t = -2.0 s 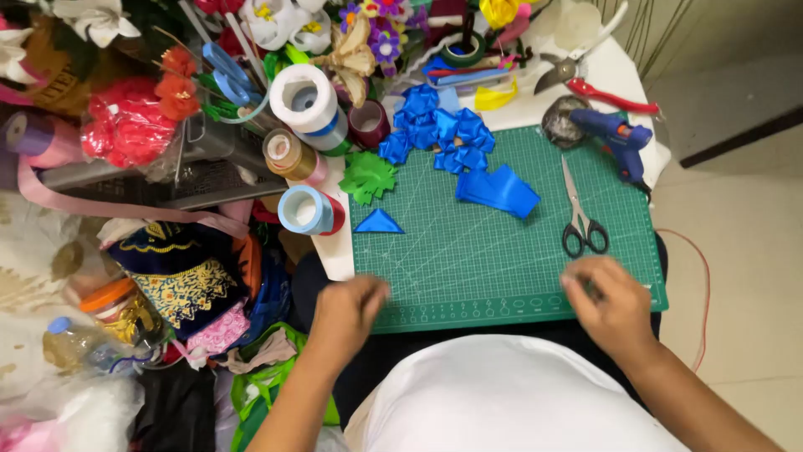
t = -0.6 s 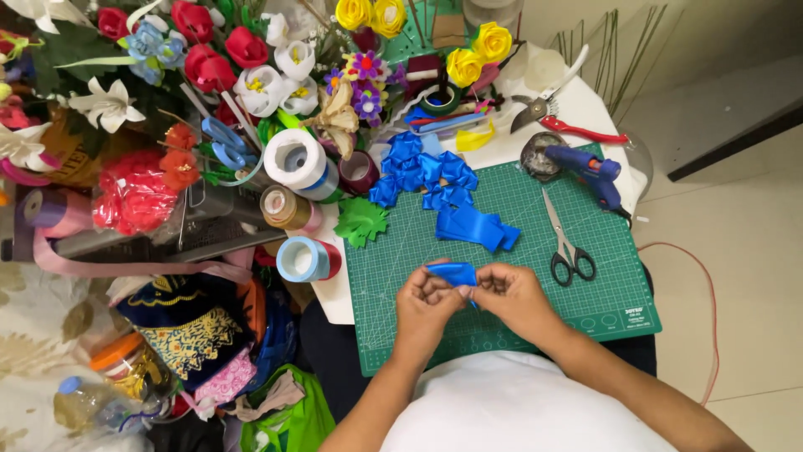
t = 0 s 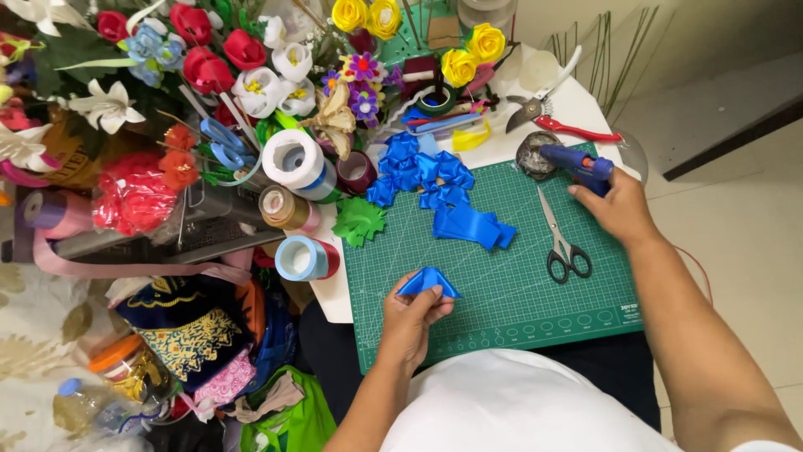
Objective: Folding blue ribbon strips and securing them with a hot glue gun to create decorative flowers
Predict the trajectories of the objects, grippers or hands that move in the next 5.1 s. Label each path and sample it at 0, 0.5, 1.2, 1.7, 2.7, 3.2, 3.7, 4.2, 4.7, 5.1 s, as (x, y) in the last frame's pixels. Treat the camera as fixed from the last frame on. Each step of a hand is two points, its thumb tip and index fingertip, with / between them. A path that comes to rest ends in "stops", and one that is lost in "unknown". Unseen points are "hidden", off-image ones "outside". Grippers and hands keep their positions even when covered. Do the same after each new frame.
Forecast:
folded blue ribbon petal: (429, 281) (417, 281) (414, 283) (426, 263) (414, 272) stops
blue hot glue gun: (583, 166) (642, 173) (794, 171) (641, 298) (525, 318) (527, 314) (529, 309) stops
left hand: (439, 287)/(427, 274) (429, 285)/(422, 284) (426, 286)/(418, 283) (439, 270)/(426, 261) (425, 277)/(409, 269) stops
right hand: (571, 189)/(583, 176) (628, 194)/(618, 189) (790, 158)/(792, 179) (626, 318)/(613, 312) (513, 331)/(518, 330) (515, 328)/(522, 323) (517, 322)/(525, 321) stops

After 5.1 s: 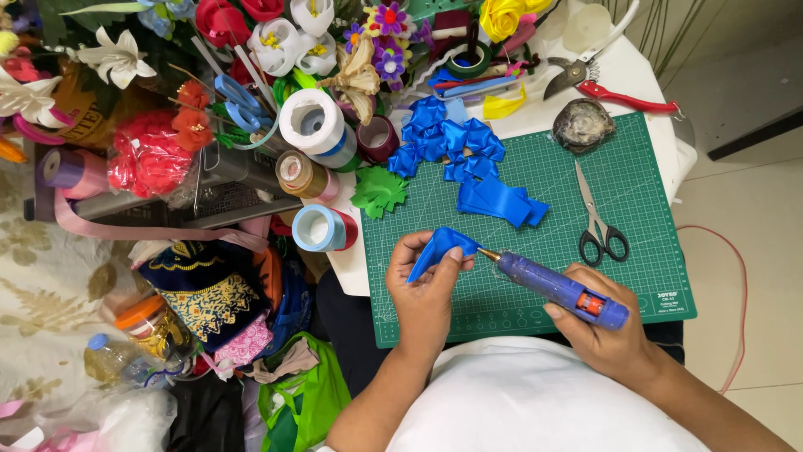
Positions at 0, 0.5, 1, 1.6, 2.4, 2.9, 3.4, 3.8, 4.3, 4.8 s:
folded blue ribbon petal: (442, 244) (431, 242) (434, 241) (461, 245) (489, 257) (493, 250) (496, 254) (497, 249) (483, 244) (494, 241)
blue hot glue gun: (562, 291) (603, 233) (627, 127) (633, 134) stops
left hand: (455, 250)/(438, 240) (444, 248)/(427, 241) (447, 250)/(431, 238) (473, 255)/(456, 237) (499, 271)/(490, 247) (492, 276)/(480, 246) (490, 275)/(477, 238) (501, 275)/(472, 232) (481, 258)/(448, 221) (485, 259)/(453, 215)
right hand: (546, 305)/(559, 307) (587, 248)/(596, 241) (613, 142)/(630, 155) (627, 182)/(631, 191) (513, 283)/(504, 281) (512, 271)/(505, 270) (510, 266)/(502, 271) (505, 259)/(501, 266) (507, 262)/(512, 243) (506, 257)/(512, 224)

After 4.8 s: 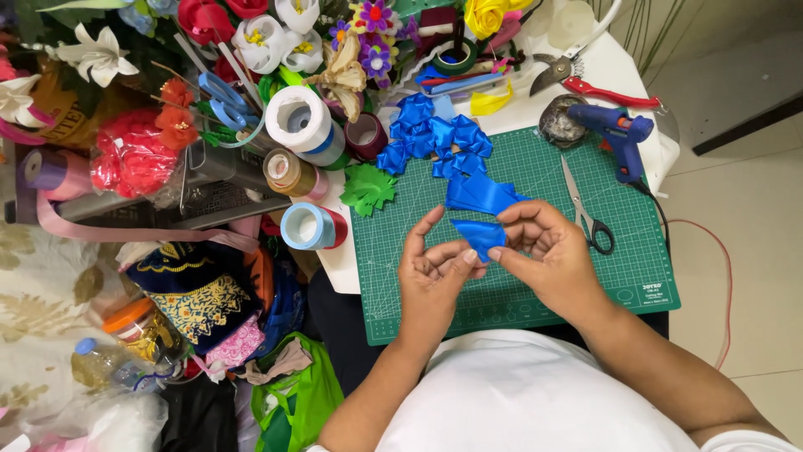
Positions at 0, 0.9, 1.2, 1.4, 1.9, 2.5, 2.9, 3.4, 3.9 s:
folded blue ribbon petal: (482, 236) (493, 252) (493, 256) (490, 269) (471, 266) (468, 247) (471, 243) stops
blue hot glue gun: (615, 127) (615, 127) (615, 127) (615, 127) (614, 125) (579, 265) (542, 276) (545, 273) (548, 272)
left hand: (473, 254)/(441, 211) (484, 263)/(452, 213) (488, 270)/(456, 215) (490, 254)/(460, 211) (465, 250)/(440, 212) (458, 249)/(422, 205) (462, 254)/(415, 205) stops
right hand: (494, 252)/(500, 219) (497, 246)/(502, 215) (498, 250)/(505, 218) (494, 261)/(502, 229) (598, 147)/(617, 132) (564, 286)/(565, 262) (532, 290)/(536, 283) (533, 284)/(540, 282) (535, 282)/(542, 280)

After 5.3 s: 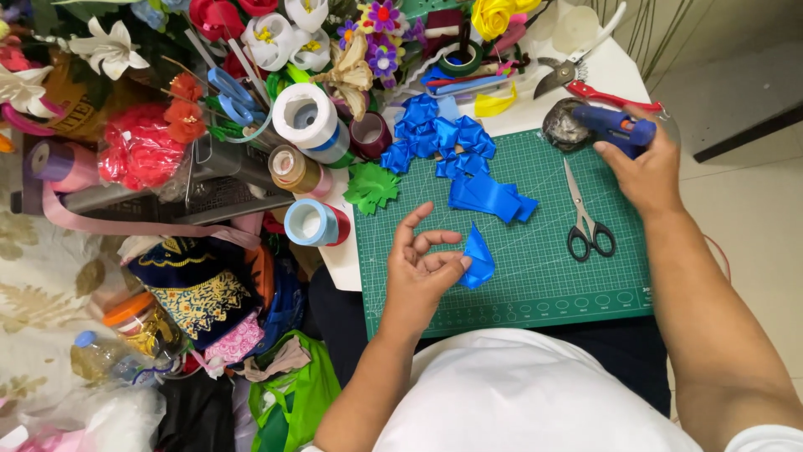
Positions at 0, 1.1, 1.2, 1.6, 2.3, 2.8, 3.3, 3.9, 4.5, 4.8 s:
folded blue ribbon petal: (477, 259) (499, 240) (494, 238) (490, 241) (495, 244) (505, 238) (497, 244) (488, 245) (484, 248) (475, 246)
left hand: (465, 260)/(431, 208) (487, 249)/(481, 215) (496, 257)/(475, 217) (492, 258)/(464, 210) (495, 264)/(470, 206) (507, 268)/(465, 207) (489, 265)/(451, 205) (481, 261)/(450, 207) (475, 264)/(450, 213) (469, 262)/(446, 222)
right hand: (598, 145)/(624, 106) (517, 252)/(521, 258) (515, 257)/(515, 259) (512, 265)/(511, 263) (507, 259)/(518, 256) (504, 255)/(512, 255) (505, 263)/(506, 247) (501, 255)/(500, 255) (497, 257)/(497, 257) (491, 255)/(494, 252)

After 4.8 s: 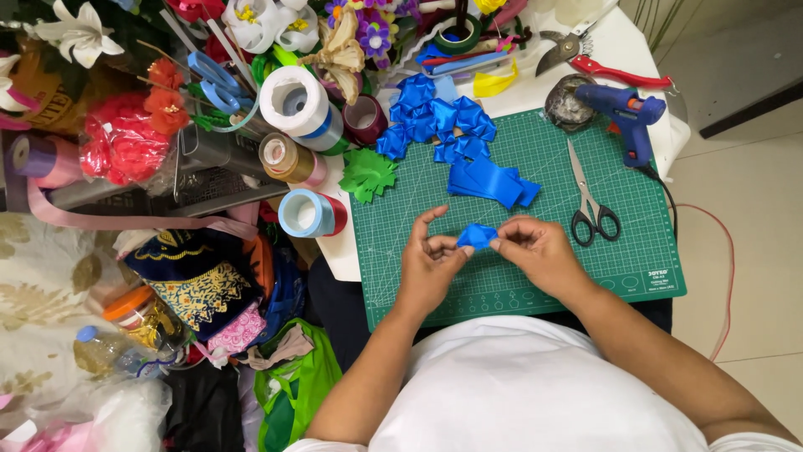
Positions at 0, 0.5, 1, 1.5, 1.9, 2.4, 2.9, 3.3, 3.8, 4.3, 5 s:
folded blue ribbon petal: (476, 236) (411, 157) (406, 160) (401, 164) stops
blue hot glue gun: (627, 109) (627, 109) (627, 109) (627, 109) (627, 109) (627, 109) (621, 111) (591, 242) (567, 262) stops
blue ribbon strip: hidden (489, 182) (498, 183) (522, 188) (478, 196) (433, 223) (442, 259) (453, 262) (459, 265) stops
left hand: (470, 252)/(445, 211) (409, 165)/(406, 155) (418, 162)/(397, 128) (398, 174)/(381, 140) (381, 190)/(363, 169) (416, 213)/(410, 213) (441, 227)/(437, 240) (449, 228)/(443, 243) (450, 231)/(450, 235) stops
right hand: (492, 244)/(495, 241) (511, 190)/(526, 175) (536, 189)/(529, 171) (545, 193)/(545, 170) (494, 206)/(489, 189) (544, 203)/(551, 202) (609, 131)/(617, 116) (577, 266)/(581, 235) (553, 272)/(554, 264) stops

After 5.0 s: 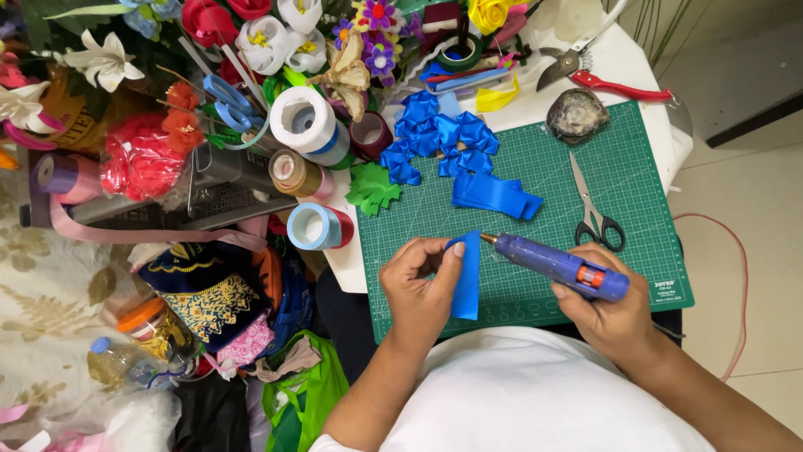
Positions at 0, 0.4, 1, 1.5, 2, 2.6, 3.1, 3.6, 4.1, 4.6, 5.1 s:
blue hot glue gun: (563, 267) (567, 291) (549, 291) (550, 291) (546, 290) (541, 288) (611, 157) (616, 121) (621, 125) stops
blue ribbon strip: (467, 274) (452, 229) (454, 230) (452, 230) (449, 232) (447, 231) (447, 238) (466, 249) (501, 285) (509, 222) (502, 224)
left hand: (456, 242)/(456, 247) (437, 210)/(437, 211) (438, 204)/(438, 202) (437, 205)/(437, 202) (429, 206)/(433, 201) (428, 205)/(431, 200) (431, 209)/(429, 209) (466, 219)/(453, 189) (521, 267)/(520, 210) (491, 238)/(504, 231) (502, 236)/(501, 246)
right hand: (556, 277)/(562, 271) (562, 310)/(560, 286) (546, 306)/(550, 297) (549, 308)/(553, 297) (540, 302)/(547, 297) (534, 302)/(541, 294) (599, 175)/(613, 176) (600, 140)/(645, 96) (539, 260)/(523, 245) (550, 228)/(555, 232) (539, 238)/(539, 239)

